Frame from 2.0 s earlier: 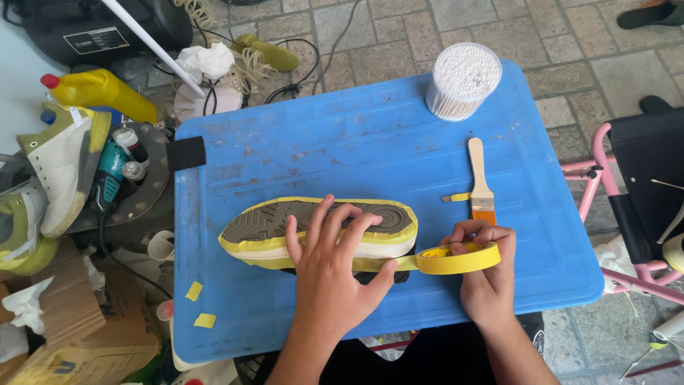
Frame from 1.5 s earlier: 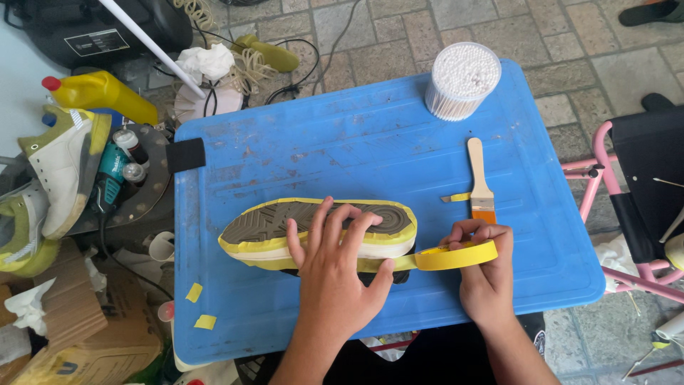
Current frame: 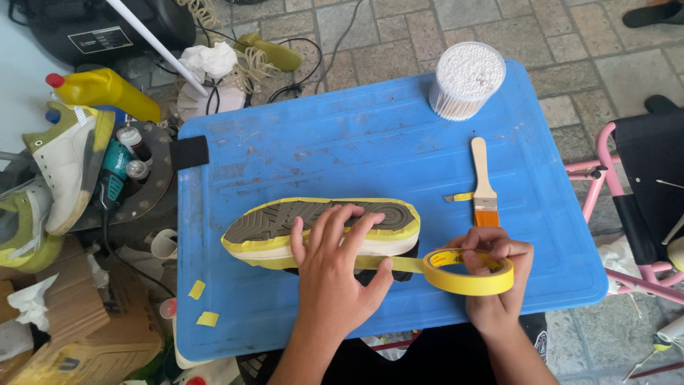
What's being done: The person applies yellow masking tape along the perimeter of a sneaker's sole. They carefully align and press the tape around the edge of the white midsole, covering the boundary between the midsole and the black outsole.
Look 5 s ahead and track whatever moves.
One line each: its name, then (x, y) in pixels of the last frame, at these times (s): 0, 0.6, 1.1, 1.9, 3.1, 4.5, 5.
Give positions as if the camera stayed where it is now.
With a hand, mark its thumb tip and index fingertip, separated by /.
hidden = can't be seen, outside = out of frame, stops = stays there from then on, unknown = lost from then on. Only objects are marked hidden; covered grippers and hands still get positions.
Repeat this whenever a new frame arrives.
roll of yellow masking tape: (468, 272) (471, 262) (471, 261) (467, 260) (465, 252) stops
right hand: (468, 253)/(493, 252) (475, 248)/(496, 246) (472, 246)/(492, 244) (470, 243)/(489, 243) (465, 232)/(490, 243) (462, 285)/(488, 278) (466, 284)/(479, 280)

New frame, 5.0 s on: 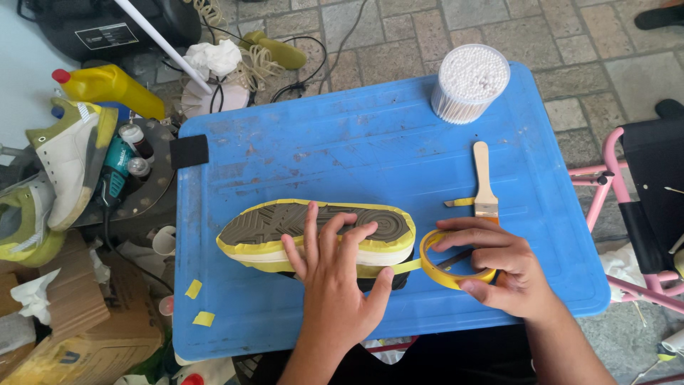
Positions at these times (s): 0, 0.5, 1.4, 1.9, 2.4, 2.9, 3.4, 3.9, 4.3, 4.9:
roll of yellow masking tape: (458, 258) (459, 257) (452, 251) (454, 252) (458, 252) (456, 250) (455, 248) (449, 246) (445, 240) (451, 241)
right hand: (464, 291)/(478, 286) (464, 288)/(482, 283) (461, 277)/(476, 272) (454, 278)/(477, 267) (454, 276)/(481, 266) (454, 270)/(481, 265) (451, 267)/(478, 267) (444, 269)/(444, 252) (444, 275)/(415, 263) (441, 283)/(412, 262)

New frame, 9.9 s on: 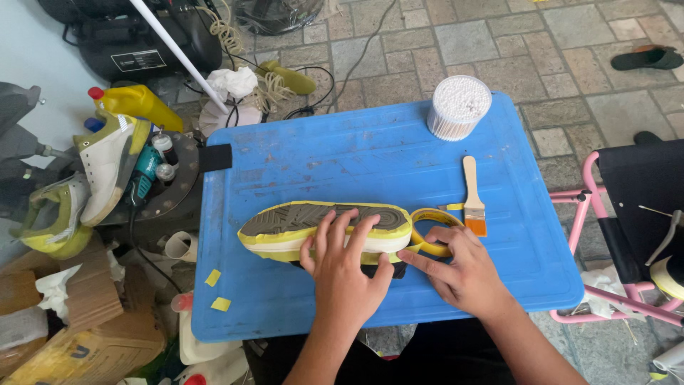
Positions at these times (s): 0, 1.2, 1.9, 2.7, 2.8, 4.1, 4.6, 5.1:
black sneaker with white midsole and yellow tape: (325, 234) (325, 236) (323, 236) (370, 334) (389, 347) (398, 351) stops
roll of yellow masking tape: (437, 232) (438, 234) (434, 232) (465, 269) (466, 270) (461, 318) (455, 301) (451, 294)
left hand: (385, 258)/(375, 219) (373, 254)/(369, 211) (396, 264)/(386, 215) (411, 346)/(406, 256) (417, 363)/(400, 270) (420, 370)/(394, 306) stops
right hand: (426, 268)/(403, 253) (427, 263)/(397, 255) (428, 260)/(433, 243) (467, 240)/(470, 214) (470, 237)/(455, 224) (445, 277)/(427, 267) (442, 260)/(432, 256) (441, 256)/(434, 246)

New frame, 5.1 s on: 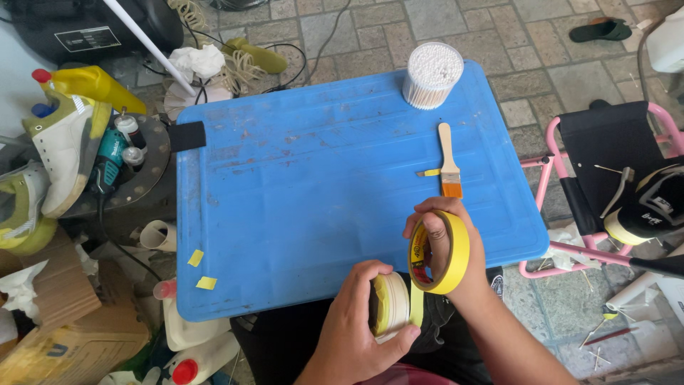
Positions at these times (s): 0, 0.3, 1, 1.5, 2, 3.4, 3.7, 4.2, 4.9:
roll of yellow masking tape: (439, 251) (438, 252) (434, 251) (431, 252) (423, 253) (413, 249) stops
left hand: (414, 326)/(385, 269) (415, 315)/(385, 268) (409, 313)/(381, 262) (403, 324)/(372, 256) (400, 325)/(377, 267) (399, 304)/(380, 285) (375, 308)/(370, 283) (402, 313)/(392, 294) (395, 323)/(376, 280)
right hand: (428, 216)/(421, 208) (430, 217)/(423, 206) (427, 217)/(420, 208) (422, 220)/(416, 206) (413, 227)/(404, 219) (409, 225)/(400, 220) stops

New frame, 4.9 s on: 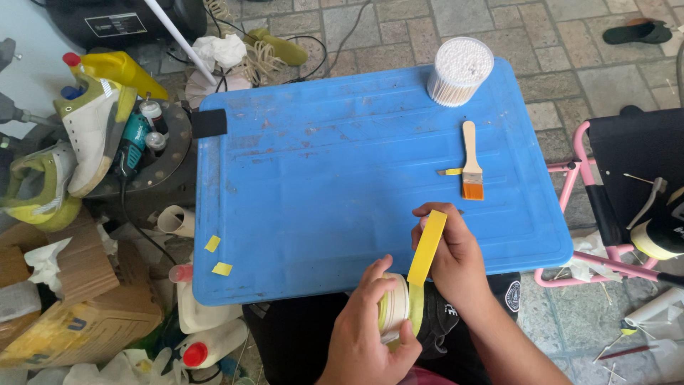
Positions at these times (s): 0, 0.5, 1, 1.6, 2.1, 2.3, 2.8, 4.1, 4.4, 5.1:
black sneaker with white midsole and yellow tape: (402, 312) (402, 312) (400, 314) (392, 325) (368, 339) (370, 337) (334, 341) (343, 342) stops
roll of yellow masking tape: (427, 247) (427, 247) (425, 247) (416, 263) (430, 325) (438, 333) (381, 364) (405, 366) (413, 363) (422, 361)
left hand: (408, 321)/(389, 277) (411, 315)/(390, 281) (402, 316)/(385, 269) (383, 318)/(374, 282) (355, 320)/(369, 281) (361, 314)/(376, 294) (328, 314)/(361, 307) outside/(358, 313) (342, 380)/(356, 304) (346, 358)/(356, 305)
right hand: (423, 221)/(415, 215) (424, 221)/(415, 213) (419, 224)/(411, 217) (413, 243)/(404, 235) (448, 313)/(434, 313) (451, 331)/(441, 325) (400, 371)/(390, 344) (412, 377)/(417, 375) (420, 359)/(407, 344) (432, 370)/(429, 370)

